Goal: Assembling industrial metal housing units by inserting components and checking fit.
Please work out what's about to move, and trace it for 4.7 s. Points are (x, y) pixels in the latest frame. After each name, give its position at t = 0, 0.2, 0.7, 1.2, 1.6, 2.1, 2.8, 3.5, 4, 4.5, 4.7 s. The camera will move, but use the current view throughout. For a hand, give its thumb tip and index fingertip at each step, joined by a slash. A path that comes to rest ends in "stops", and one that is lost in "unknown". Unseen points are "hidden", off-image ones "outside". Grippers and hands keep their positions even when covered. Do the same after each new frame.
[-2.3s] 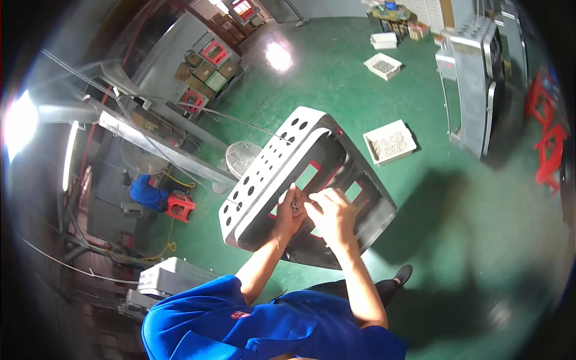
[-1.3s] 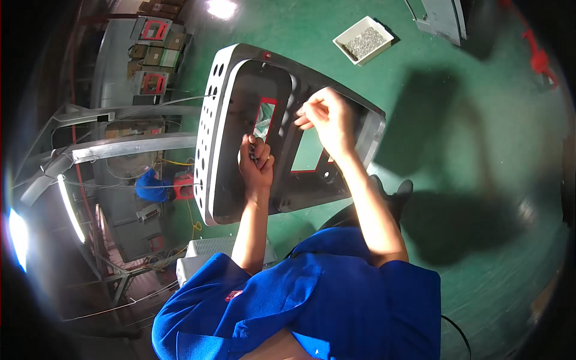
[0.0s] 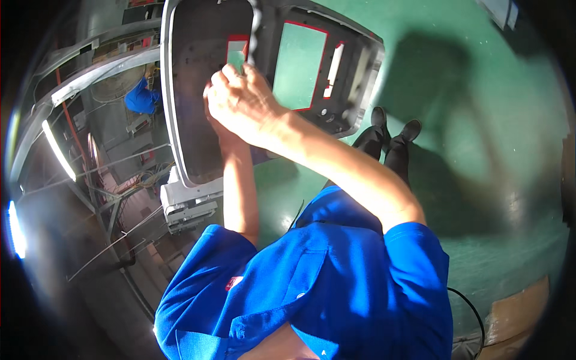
gray metal housing with red-edged openings: (265, 76) (265, 76) (265, 76) (265, 76) (268, 75) (262, 73) (245, 77) stops
handful of small metal fasteners: hidden hidden hidden hidden (211, 106) (212, 111) (227, 108) (301, 83) (367, 116) (459, 73) (483, 67)
left hand: (210, 87)/(220, 81) (204, 92)/(213, 87) (196, 96)/(205, 90) (206, 92)/(214, 89) (205, 89)/(209, 102) (204, 96)/(211, 107) (218, 95)/(226, 99) (281, 74)/(294, 78) (354, 84)/(368, 99) (455, 53)/(464, 67) (480, 42)/(489, 57)
right hand: (225, 104)/(226, 97) (213, 116)/(215, 106) (210, 117)/(211, 110) (207, 97)/(212, 95) (400, 46)/(400, 44) (389, 49)/(393, 45) (370, 43)/(373, 37) (277, 95)/(269, 89) (361, 110)/(361, 101) (472, 63)/(471, 56) (499, 56)/(500, 50)

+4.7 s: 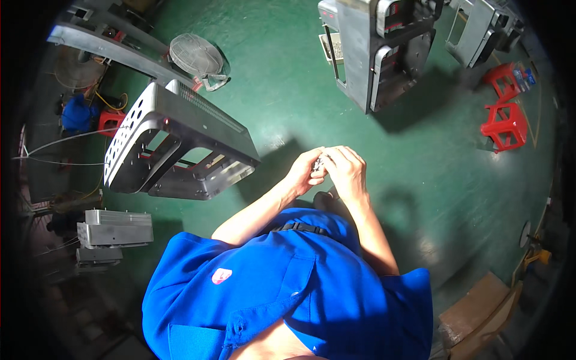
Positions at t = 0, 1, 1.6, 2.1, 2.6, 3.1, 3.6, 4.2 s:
gray metal housing with red-edged openings: (385, 49) (385, 49) (369, 22) (374, 25) (362, 41) (354, 40) (339, 39) (336, 41)
handful of small metal fasteners: (318, 165) (335, 70) (334, 43) (335, 51) (332, 105) (323, 91) (327, 92) (328, 93)
left hand: (321, 147)/(325, 157) (336, 56)/(339, 63) (338, 34)/(339, 39) (340, 42)/(342, 48) (337, 90)/(339, 103) (333, 84)/(326, 91) (336, 85)/(327, 93) (338, 87)/(330, 95)
right hand: (328, 157)/(329, 153) (373, 31)/(376, 29) (359, 23)/(361, 20) (355, 31)/(360, 26) (345, 96)/(346, 98) (347, 120)/(347, 121) (345, 118)/(349, 119) (345, 114)/(351, 116)

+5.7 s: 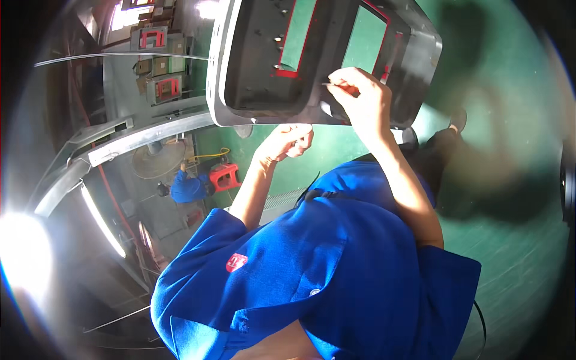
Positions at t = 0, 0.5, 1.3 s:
gray metal housing with red-edged openings: (324, 58) (314, 56) (280, 55)
right hand: (335, 86)/(336, 78) (313, 80)/(314, 75) (305, 90)/(312, 86)

